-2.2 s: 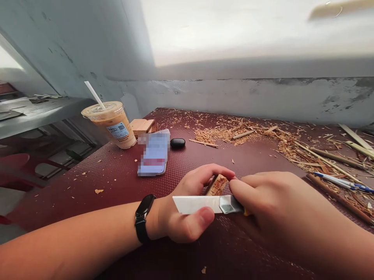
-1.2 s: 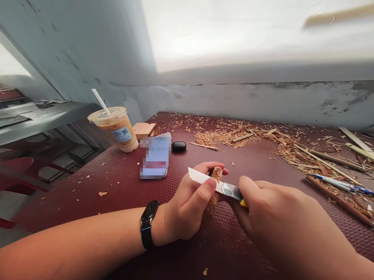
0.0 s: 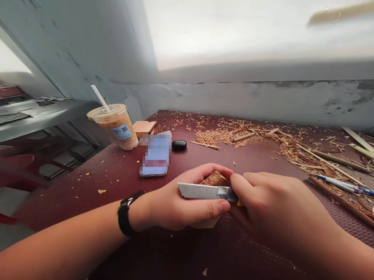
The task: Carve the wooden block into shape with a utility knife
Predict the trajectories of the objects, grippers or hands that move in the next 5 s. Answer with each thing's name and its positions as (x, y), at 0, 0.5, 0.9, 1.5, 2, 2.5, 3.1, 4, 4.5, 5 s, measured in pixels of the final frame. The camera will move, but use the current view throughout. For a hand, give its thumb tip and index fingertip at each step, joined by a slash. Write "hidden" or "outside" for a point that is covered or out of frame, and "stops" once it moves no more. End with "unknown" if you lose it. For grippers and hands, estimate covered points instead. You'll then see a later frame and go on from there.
utility knife with yellow handle: (220, 193) (214, 183) (211, 195) (213, 199) (215, 192) (212, 189) (212, 192) (211, 189) (211, 191) (210, 188)
partly carved wooden block: (210, 196) (210, 195) (213, 213) (214, 211) (217, 207) (216, 210) (215, 221) (217, 213) (216, 216) (217, 210)
left hand: (236, 206)/(237, 182) (223, 197)/(224, 166) (228, 220)/(233, 179) (231, 214)/(237, 179) (232, 198)/(225, 170) (232, 196)/(229, 175) (233, 202)/(235, 191) (228, 193)/(226, 175) (229, 195)/(229, 179) (226, 190)/(224, 175)
right hand: (235, 194)/(237, 198) (225, 198)/(231, 200) (240, 208)/(224, 198) (244, 204)/(233, 201) (246, 207)/(231, 200) (240, 201)/(229, 195) (232, 197)/(233, 205) (239, 199)/(228, 191) (230, 202)/(226, 197) (234, 201)/(229, 199)

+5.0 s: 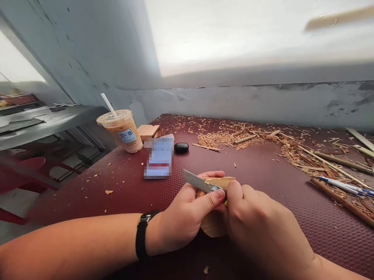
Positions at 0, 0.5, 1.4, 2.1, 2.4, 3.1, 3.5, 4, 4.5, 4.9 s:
utility knife with yellow handle: (210, 188) (210, 189) (209, 187) (210, 193) (214, 199) (213, 201) (213, 199) (215, 193) (219, 207) (220, 206)
partly carved wooden block: (216, 208) (216, 212) (214, 212) (205, 201) (213, 193) (210, 192) (209, 190) (207, 199) (212, 194) (209, 194)
left hand: (224, 189)/(223, 175) (226, 192)/(229, 179) (224, 187)/(226, 178) (221, 224)/(231, 174) (232, 244)/(237, 189) (234, 208)/(228, 182) (233, 206)/(227, 181) (234, 199)/(225, 180) (244, 224)/(233, 188) (244, 217)/(227, 192)
right hand: (234, 201)/(230, 199) (234, 197)/(230, 194) (232, 196)/(231, 198) (213, 200)/(227, 196) (222, 200)/(233, 200) (235, 196)/(231, 200) (234, 197)/(232, 205) (242, 193)/(237, 201) (241, 199)/(244, 208) (246, 199)/(248, 213)

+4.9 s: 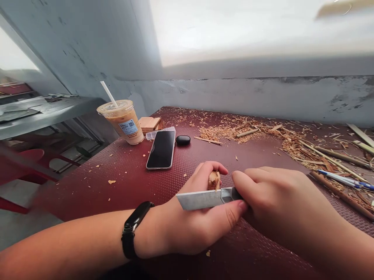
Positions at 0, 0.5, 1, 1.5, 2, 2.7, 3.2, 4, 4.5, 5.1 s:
utility knife with yellow handle: (223, 196) (222, 195) (224, 198) (221, 184) (228, 198) (228, 198) (229, 190) (234, 197) (233, 180) (235, 202)
partly carved wooden block: (214, 184) (213, 182) (215, 186) (209, 189) (216, 186) (216, 185) (217, 181) (222, 187) (214, 187) (224, 191)
left hand: (249, 204)/(231, 182) (243, 213)/(228, 176) (249, 215)/(231, 182) (243, 201)/(222, 178) (244, 214)/(223, 183) (245, 212)/(224, 184) (251, 199)/(224, 185) (253, 211)/(234, 190) (245, 186)/(220, 180) (255, 233)/(234, 193)
right hand: (249, 190)/(251, 202) (244, 189)/(248, 202) (246, 188)/(248, 198) (251, 190)/(248, 200) (247, 189)/(259, 200) (250, 192)/(260, 203) (267, 189)/(265, 202) (265, 190)/(268, 202) (264, 187)/(265, 202) (246, 199)/(263, 204)

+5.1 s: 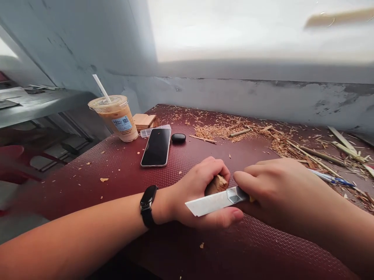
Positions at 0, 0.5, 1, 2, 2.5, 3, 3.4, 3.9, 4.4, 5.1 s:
utility knife with yellow handle: (228, 197) (229, 192) (231, 190) (224, 181) (226, 184) (225, 188) (225, 190) (224, 184) (224, 184) (224, 190)
partly carved wooden block: (217, 186) (216, 182) (219, 181) (211, 177) (217, 177) (215, 179) (216, 179) (209, 181) (211, 178) (215, 181)
left hand: (245, 224)/(227, 188) (236, 206)/(232, 172) (239, 208)/(234, 178) (235, 184)/(222, 173) (237, 194)/(226, 184) (235, 201)/(225, 184) (237, 198)/(226, 183) (234, 186)/(220, 175) (237, 187)/(224, 179) (238, 201)/(227, 188)
right hand: (238, 194)/(253, 198) (243, 185)/(255, 192) (242, 185)/(258, 191) (261, 189)/(253, 199) (258, 182)/(255, 193) (250, 186)/(252, 197) (251, 184)/(254, 194) (263, 199)/(255, 207) (262, 195)/(254, 203) (257, 189)/(254, 200)

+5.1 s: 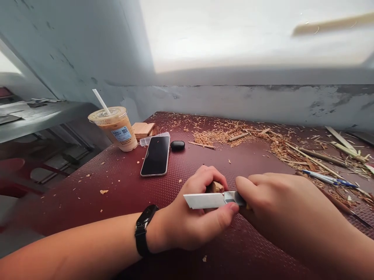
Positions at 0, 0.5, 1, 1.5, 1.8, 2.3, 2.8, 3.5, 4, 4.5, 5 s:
utility knife with yellow handle: (225, 198) (224, 200) (223, 200) (221, 203) (220, 205) (220, 202) (215, 205) (229, 171) (223, 163) (215, 188) (217, 187)
partly carved wooden block: (214, 190) (212, 191) (212, 192) (211, 193) (212, 196) (209, 192) (208, 192) (200, 189) (207, 179) (207, 197) (205, 197)
left hand: (238, 210)/(227, 196) (236, 214)/(225, 197) (238, 211)/(225, 198) (236, 220)/(226, 202) (238, 225)/(232, 202) (235, 217)/(225, 200) (233, 226)/(230, 189) (215, 190)/(211, 183) (217, 175)/(208, 160) (230, 197)/(217, 176) (229, 198)/(214, 175)
right hand: (258, 196)/(256, 207) (253, 202)/(252, 212) (258, 200)/(254, 212) (247, 204)/(249, 216) (239, 203)/(242, 205) (231, 201)/(243, 210) (226, 205)/(229, 206) (217, 183)/(235, 191) (217, 176)/(219, 184) (223, 199)/(235, 202) (233, 192)/(245, 199)

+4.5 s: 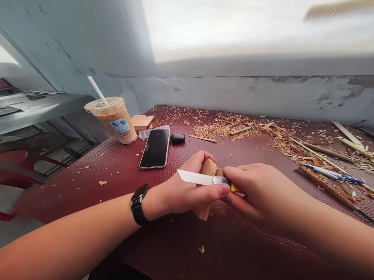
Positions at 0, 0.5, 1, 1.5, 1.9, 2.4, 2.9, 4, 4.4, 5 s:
utility knife with yellow handle: (215, 180) (218, 179) (221, 173) (216, 186) (217, 178) (214, 187) (212, 193) (210, 192) (209, 186) (210, 184)
partly carved wooden block: (206, 189) (205, 189) (204, 188) (203, 192) (199, 196) (206, 177) (208, 179) (205, 177) (205, 174) (205, 172)
left hand: (231, 189)/(217, 169) (230, 190)/(215, 167) (229, 183)/(209, 169) (231, 196)/(213, 170) (233, 183)/(210, 173) (239, 215)/(228, 172) (234, 216)/(231, 170) (231, 216)/(225, 166) (236, 203)/(228, 167) (234, 206)/(224, 167)
right hand: (223, 191)/(235, 195) (234, 185)/(246, 192) (239, 182)/(247, 194) (238, 186)/(247, 199) (228, 187)/(242, 197) (229, 193)/(235, 200) (232, 189)/(238, 199) (238, 191)/(234, 197) (240, 182)/(235, 192) (242, 184)/(236, 196)

